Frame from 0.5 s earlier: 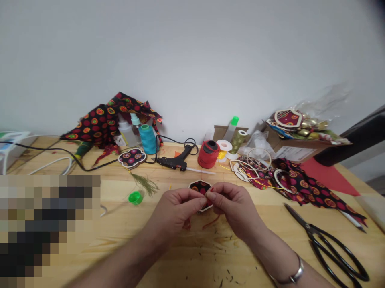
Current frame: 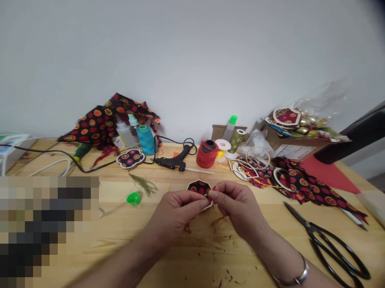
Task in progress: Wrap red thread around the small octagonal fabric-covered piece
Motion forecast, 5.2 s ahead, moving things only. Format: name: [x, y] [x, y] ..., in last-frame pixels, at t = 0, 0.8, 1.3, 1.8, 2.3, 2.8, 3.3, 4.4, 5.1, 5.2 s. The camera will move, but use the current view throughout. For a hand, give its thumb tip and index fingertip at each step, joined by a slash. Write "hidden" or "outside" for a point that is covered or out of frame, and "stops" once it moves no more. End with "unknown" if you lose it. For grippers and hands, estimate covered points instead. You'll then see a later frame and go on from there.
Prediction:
left hand: [209, 201]/[209, 207] [207, 198]/[207, 206] [206, 199]/[207, 206] [204, 199]/[207, 204] [211, 213]/[217, 216] [204, 200]/[207, 184] [207, 200]/[211, 204] [209, 202]/[209, 209] stops
right hand: [210, 193]/[214, 197] [207, 198]/[211, 199] [208, 198]/[210, 202] [215, 187]/[218, 193] [218, 182]/[220, 192] [210, 194]/[215, 202] [207, 196]/[210, 202] stops

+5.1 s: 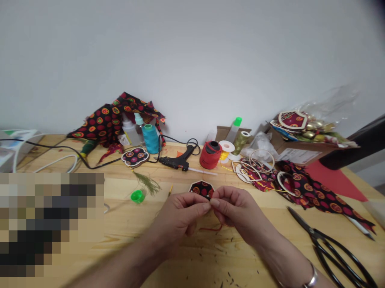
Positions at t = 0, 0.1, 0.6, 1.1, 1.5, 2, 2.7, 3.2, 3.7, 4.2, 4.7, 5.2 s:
red cord: [211, 202] [212, 202] [212, 202] [211, 201] [213, 201] [214, 202] [208, 197] [205, 197] [208, 197] [211, 200] stops
left hand: [212, 202]/[212, 210] [212, 203]/[212, 209] [211, 204]/[211, 211] [209, 203]/[210, 209] [212, 203]/[213, 210] [212, 205]/[212, 210] [206, 194]/[208, 197] [203, 192]/[202, 199] [206, 197]/[208, 201] [212, 203]/[213, 208] stops
right hand: [210, 199]/[214, 204] [211, 199]/[214, 204] [210, 200]/[214, 204] [210, 200]/[212, 202] [213, 201]/[215, 205] [211, 201]/[216, 205] [217, 200]/[217, 210] [206, 231]/[199, 230] [212, 195]/[210, 192] [211, 199]/[213, 202] stops

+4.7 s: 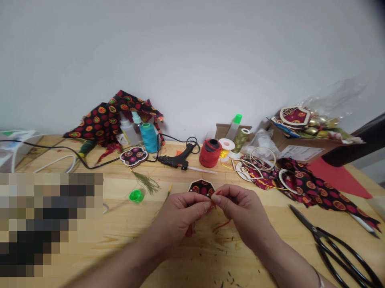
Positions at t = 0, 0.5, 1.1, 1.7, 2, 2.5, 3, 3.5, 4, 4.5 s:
red cord: [212, 201] [212, 201] [211, 199] [211, 198] [216, 196] [218, 199] [219, 197] [216, 200] stops
left hand: [210, 202]/[214, 206] [211, 203]/[214, 209] [210, 200]/[212, 207] [209, 198]/[213, 200] [209, 201]/[212, 206] [217, 214]/[222, 219] [186, 182]/[192, 192] [215, 209]/[220, 200] [212, 207]/[217, 206] [213, 205]/[216, 210]
right hand: [213, 197]/[215, 202] [213, 199]/[213, 202] [210, 200]/[213, 201] [215, 195]/[216, 201] [219, 190]/[220, 197] [219, 189]/[222, 196] [221, 188]/[224, 194] [213, 198]/[218, 203] [212, 200]/[215, 205] [211, 201]/[217, 205]

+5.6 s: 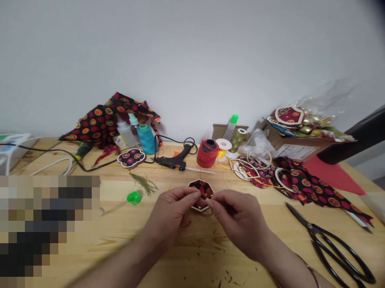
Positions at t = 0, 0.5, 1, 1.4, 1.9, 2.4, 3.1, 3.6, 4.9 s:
red cord: [204, 196] [202, 195] [205, 197] [208, 199] [210, 203] [209, 200] [204, 198] [206, 198] [212, 199]
left hand: [199, 192]/[202, 196] [199, 194]/[199, 197] [201, 194]/[202, 200] [205, 197]/[207, 203] [209, 205]/[210, 210] [206, 201]/[209, 207] [205, 198]/[207, 204] [205, 198]/[206, 206] [212, 209]/[218, 210]
right hand: [211, 204]/[210, 211] [203, 229]/[199, 231] [209, 195]/[208, 197] [213, 187]/[213, 199] [210, 195]/[210, 201] [210, 190]/[206, 199] [205, 197]/[205, 200] [207, 197]/[209, 200] [213, 190]/[214, 198]

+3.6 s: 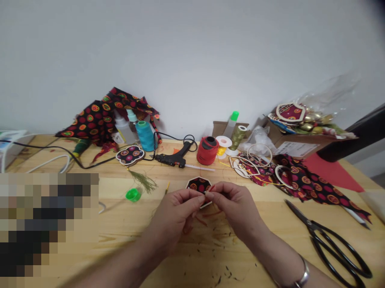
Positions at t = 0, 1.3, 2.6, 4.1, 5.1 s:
left hand: [205, 195]/[206, 203] [212, 206]/[218, 207] [209, 201]/[213, 202] [200, 190]/[203, 193] [205, 196]/[205, 201]
right hand: [207, 194]/[209, 197] [213, 187]/[214, 195] [208, 196]/[211, 199] [210, 198]/[207, 205] [207, 192]/[208, 192]

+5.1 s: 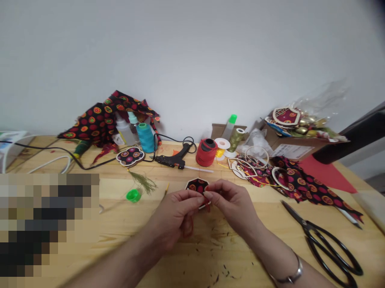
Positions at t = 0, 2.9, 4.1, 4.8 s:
right hand: [206, 193]/[207, 193] [233, 178]/[227, 182] [206, 190]/[207, 197] [205, 189]/[205, 195]

